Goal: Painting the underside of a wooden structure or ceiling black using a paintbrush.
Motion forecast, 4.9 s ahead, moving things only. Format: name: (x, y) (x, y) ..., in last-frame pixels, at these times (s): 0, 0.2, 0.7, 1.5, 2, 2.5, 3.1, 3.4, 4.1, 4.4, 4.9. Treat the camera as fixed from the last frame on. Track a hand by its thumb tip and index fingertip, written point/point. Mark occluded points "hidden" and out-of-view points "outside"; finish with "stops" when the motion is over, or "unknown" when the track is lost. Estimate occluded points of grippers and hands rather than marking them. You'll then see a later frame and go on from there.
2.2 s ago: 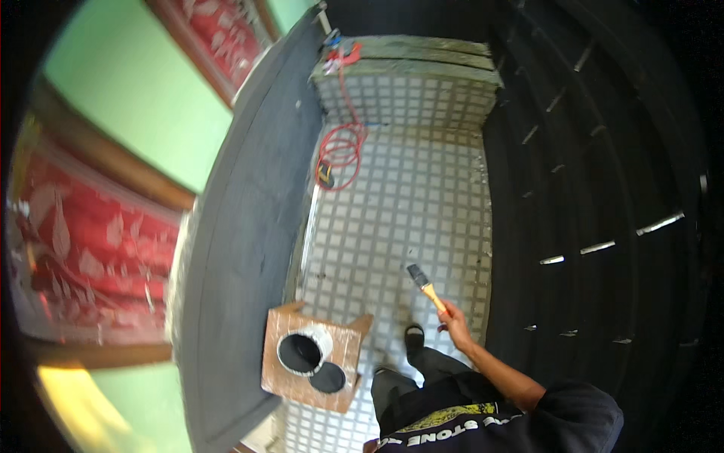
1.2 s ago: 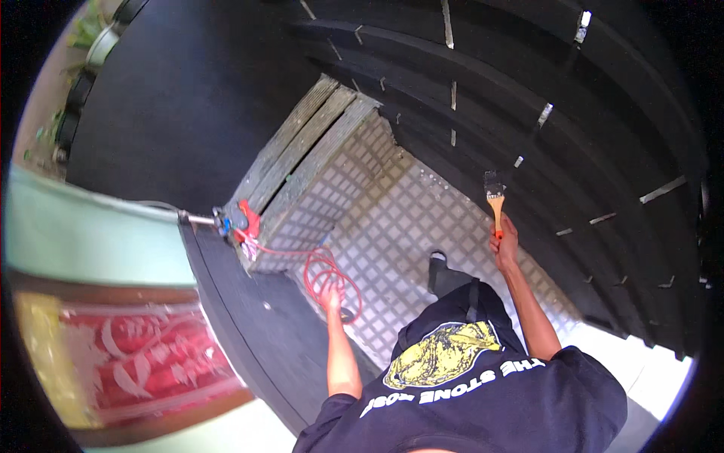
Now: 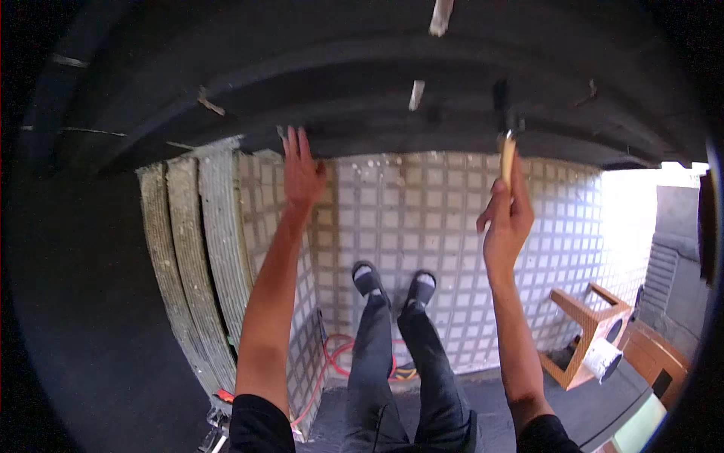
paintbrush with yellow and orange handle: (507, 144) (508, 130) (461, 122) (557, 151) (331, 141) (339, 124) (423, 120) (296, 122) (412, 124) (578, 142) (456, 130)
left hand: (324, 164)/(300, 132) (327, 166)/(311, 132) (313, 170)/(304, 132) (310, 168)/(298, 135) (320, 171)/(314, 141) (318, 165)/(314, 133) (310, 163)/(310, 133) (307, 165)/(300, 133) (306, 163)/(299, 136) (299, 159)/(293, 135) (325, 153)/(313, 125)
right hand: (505, 181)/(515, 154) (490, 164)/(505, 142) (465, 161)/(467, 141) (538, 174)/(535, 163) (353, 178)/(346, 154) (351, 167)/(356, 129) (415, 159)/(423, 140) (322, 167)/(320, 148) (428, 158)/(432, 138) (570, 168)/(580, 156) (473, 169)/(481, 134)

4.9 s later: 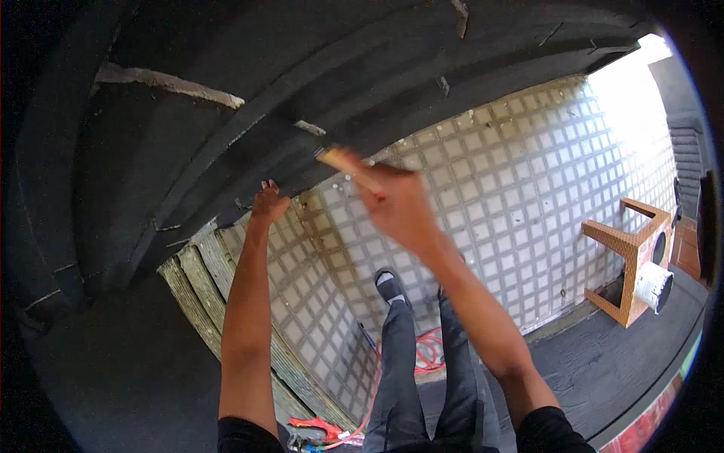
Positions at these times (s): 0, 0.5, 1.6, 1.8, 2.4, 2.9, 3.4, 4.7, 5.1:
paintbrush with yellow and orange handle: (330, 156) (410, 102) (476, 101) (474, 84) (379, 140) (430, 94) (512, 84) (272, 179) (239, 205)
left hand: (288, 197)/(270, 176) (292, 197)/(274, 177) (290, 201)/(271, 179) (291, 201)/(275, 179) (290, 203)/(272, 179) (298, 202)/(277, 179) (297, 202)/(276, 179) (317, 194)/(293, 169) (320, 198)/(296, 168)
right hand: (373, 181)/(358, 145) (414, 142)/(422, 117) (473, 133)/(485, 107) (477, 121)/(487, 93) (418, 158)/(417, 131) (437, 133)/(428, 117) (502, 115)/(491, 103) (280, 216)/(280, 183) (261, 241)/(253, 212)

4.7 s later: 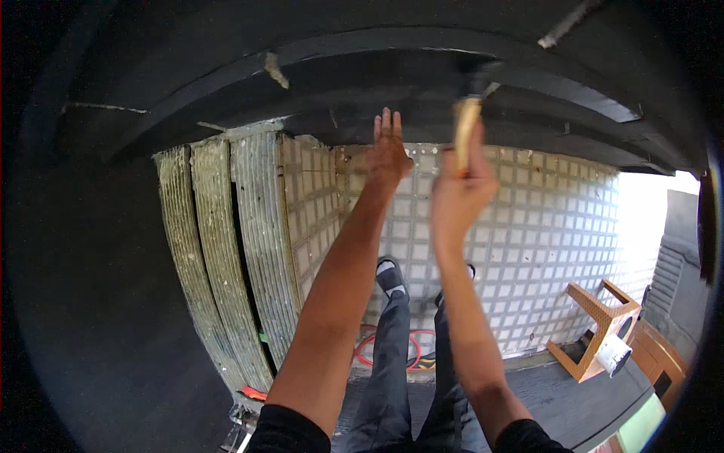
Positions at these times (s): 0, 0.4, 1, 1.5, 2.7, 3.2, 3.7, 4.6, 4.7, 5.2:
paintbrush with yellow and orange handle: (468, 112) (401, 111) (316, 146) (527, 146) (616, 154) (541, 292) (417, 434) (587, 351) (580, 351) (570, 317)
left hand: (408, 151)/(394, 114) (403, 157)/(398, 115) (394, 152)/(393, 116) (396, 151)/(391, 114) (384, 152)/(364, 118) (397, 174)/(379, 159) (366, 310)/(369, 305) (581, 177)/(578, 178) (584, 173)/(580, 174) (665, 204)/(661, 203)
right hand: (449, 152)/(470, 121) (409, 167)/(416, 129) (344, 172)/(340, 133) (491, 171)/(509, 147) (608, 173)/(613, 162) (545, 320)/(544, 315) (417, 431)/(414, 437) (582, 359)/(582, 358) (575, 358)/(574, 356) (571, 318)/(565, 320)

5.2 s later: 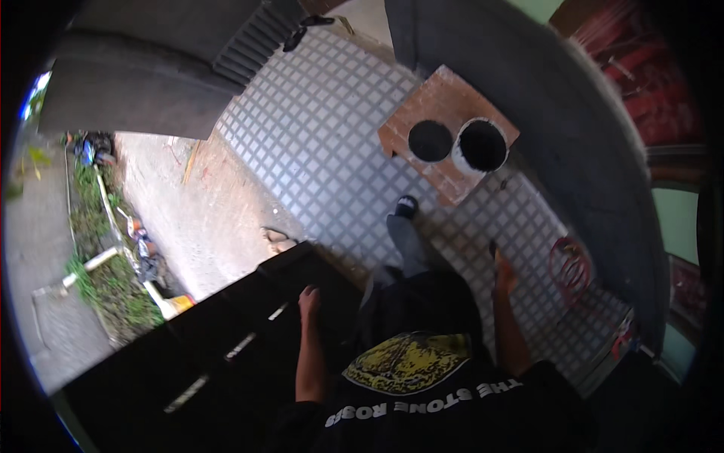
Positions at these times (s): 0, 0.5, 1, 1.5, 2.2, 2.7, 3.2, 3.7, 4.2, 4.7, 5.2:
paintbrush with yellow and orange handle: (497, 255) (429, 149) (416, 157) (419, 155) (422, 148) (432, 162) (445, 159) (477, 145) (475, 150) (472, 151) (478, 170)
left hand: (320, 287)/(322, 283) (385, 176)/(386, 174) (408, 164)/(411, 161) (407, 162)/(411, 160) (407, 156)/(409, 160) stops
right hand: (498, 261)/(501, 256) (431, 162)/(432, 153) (414, 169)/(417, 161) (420, 166)/(422, 155) (426, 157)/(429, 153) (438, 169)/(440, 167) (445, 171)/(449, 169) (479, 153)/(480, 142) (478, 158)/(479, 148) (477, 161)/(477, 152) (472, 184)/(477, 181)

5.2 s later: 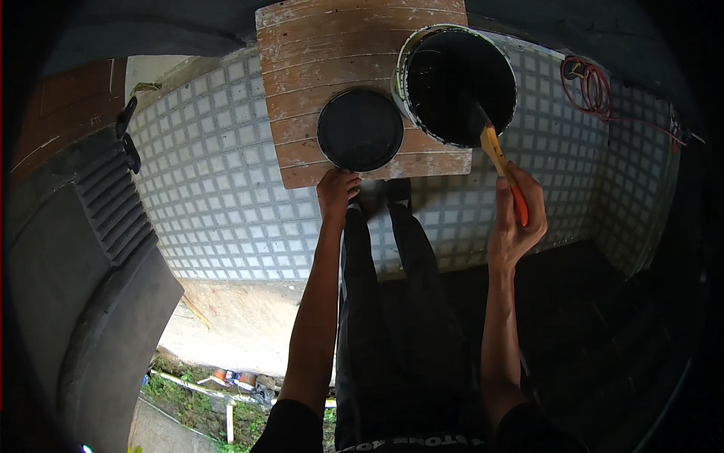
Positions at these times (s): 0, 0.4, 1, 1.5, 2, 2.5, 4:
paintbrush with yellow and orange handle: (491, 143) (496, 147) (500, 151) (500, 152) (504, 149) (512, 155) (390, 198)
right hand: (500, 182)/(505, 169) (498, 186)/(507, 173) (503, 192)/(515, 175) (502, 192)/(514, 175) (507, 191)/(518, 175) (512, 199)/(524, 182) (412, 228)/(402, 213)

